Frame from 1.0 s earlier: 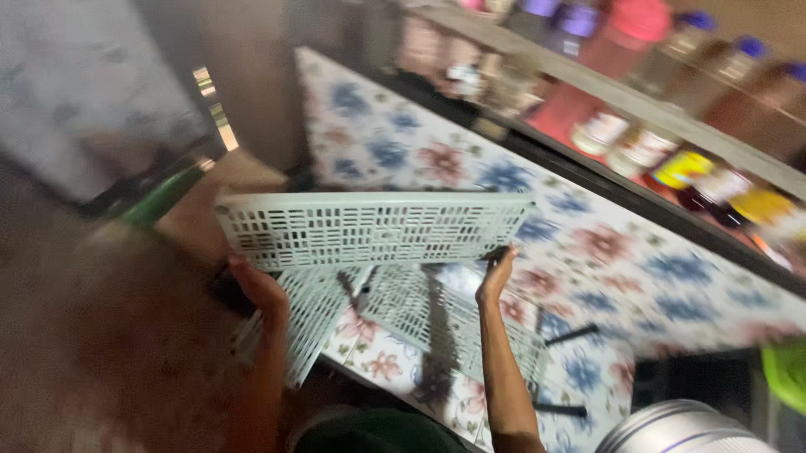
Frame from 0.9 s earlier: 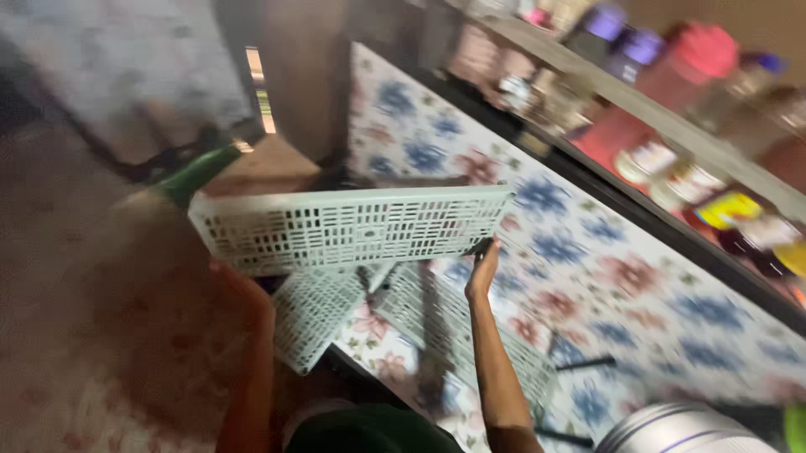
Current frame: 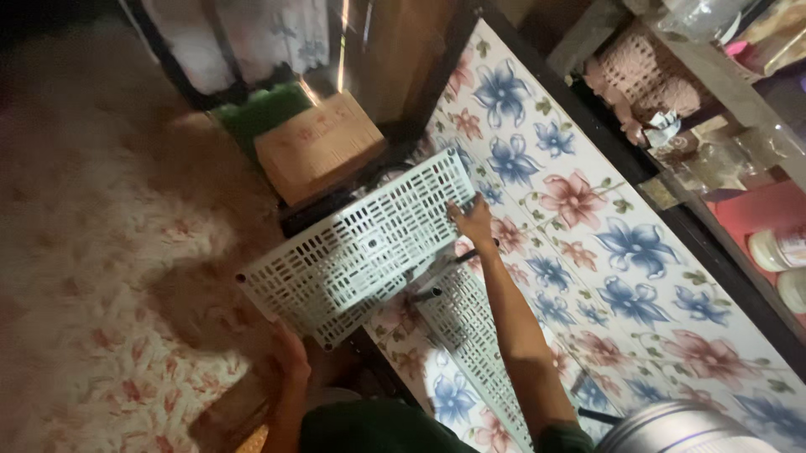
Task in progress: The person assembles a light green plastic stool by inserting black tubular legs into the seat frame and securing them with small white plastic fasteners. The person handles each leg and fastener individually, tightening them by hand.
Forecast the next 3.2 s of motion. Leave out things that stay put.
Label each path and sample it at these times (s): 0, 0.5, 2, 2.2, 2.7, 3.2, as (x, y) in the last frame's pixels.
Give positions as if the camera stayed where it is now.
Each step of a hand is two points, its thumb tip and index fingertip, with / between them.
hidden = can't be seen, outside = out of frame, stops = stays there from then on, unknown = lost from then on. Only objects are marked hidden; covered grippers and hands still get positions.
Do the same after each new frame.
left hand: (274, 317)/(276, 314) (308, 308)/(312, 318) (429, 342)/(430, 309) (429, 337)/(453, 305) stops
right hand: (448, 203)/(471, 194) (443, 198)/(470, 191) (436, 316)/(449, 287) (437, 340)/(448, 306) (458, 346)/(473, 327) (548, 437)/(570, 428)

